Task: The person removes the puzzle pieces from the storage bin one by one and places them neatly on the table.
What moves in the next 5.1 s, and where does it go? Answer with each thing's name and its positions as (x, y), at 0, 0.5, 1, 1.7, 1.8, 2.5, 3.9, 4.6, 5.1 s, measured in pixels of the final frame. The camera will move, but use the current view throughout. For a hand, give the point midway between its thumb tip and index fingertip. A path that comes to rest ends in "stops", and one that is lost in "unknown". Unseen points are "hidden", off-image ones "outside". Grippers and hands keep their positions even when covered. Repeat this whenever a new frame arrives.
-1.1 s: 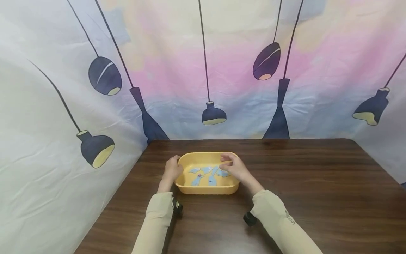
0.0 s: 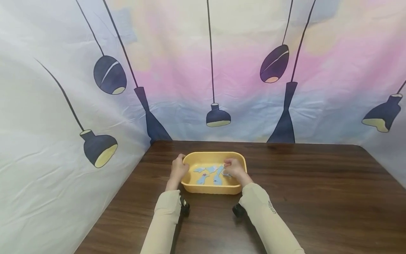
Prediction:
light blue jagged puzzle piece: (226, 174) (224, 174) (224, 174) (222, 172) (222, 172) (221, 163) (263, 179) stops
right hand: (219, 167) (220, 171) (221, 173) (218, 173) (217, 172) (217, 160) (262, 171) (226, 158) (213, 167)

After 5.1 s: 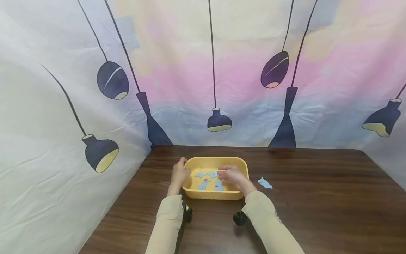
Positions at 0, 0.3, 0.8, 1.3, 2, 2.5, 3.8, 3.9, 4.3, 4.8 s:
light blue puzzle piece with dark dot: (219, 186) (219, 186) (219, 186) (219, 186) (219, 187) (216, 186) (259, 174) (264, 175) (277, 182) (279, 182)
right hand: (215, 171) (213, 173) (212, 176) (211, 179) (209, 184) (208, 178) (255, 166) (261, 168) (273, 175) (279, 177)

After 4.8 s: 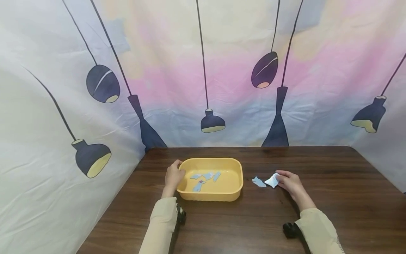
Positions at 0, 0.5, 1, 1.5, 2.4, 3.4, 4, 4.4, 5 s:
light blue puzzle piece with red mark: (198, 186) (198, 186) (198, 186) (198, 186) (198, 186) (195, 188) (199, 178) (216, 172) (245, 167)
right hand: (272, 175) (273, 175) (259, 166) (207, 174) (194, 183) (188, 184) (199, 172) (217, 166) (245, 162)

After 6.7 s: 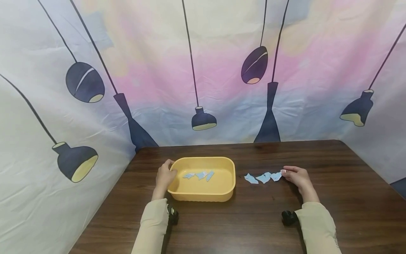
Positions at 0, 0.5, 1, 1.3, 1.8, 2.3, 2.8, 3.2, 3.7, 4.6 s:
right hand: (279, 171) (285, 171) (272, 163) (228, 161) (204, 165) (204, 173) (206, 174) (206, 178) (203, 181) (201, 173)

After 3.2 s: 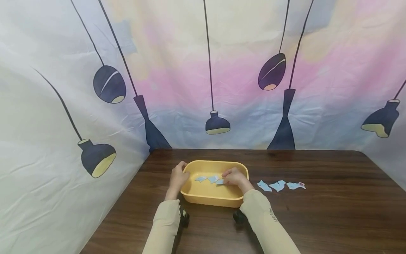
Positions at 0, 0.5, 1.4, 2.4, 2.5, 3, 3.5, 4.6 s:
narrow light blue puzzle piece: (220, 182) (219, 184) (220, 179) (227, 165) (232, 165) (264, 168) (297, 175) (309, 184)
right hand: (218, 181) (216, 184) (214, 176) (225, 164) (230, 164) (261, 167) (294, 174) (306, 181)

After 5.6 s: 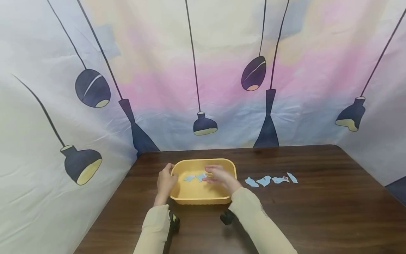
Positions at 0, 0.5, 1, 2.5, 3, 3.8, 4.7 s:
small wide light blue puzzle piece: (202, 177) (202, 177) (202, 179) (204, 181) (203, 177) (205, 170) (260, 167)
right hand: (201, 169) (198, 170) (197, 177) (198, 182) (197, 177) (200, 174) (255, 169)

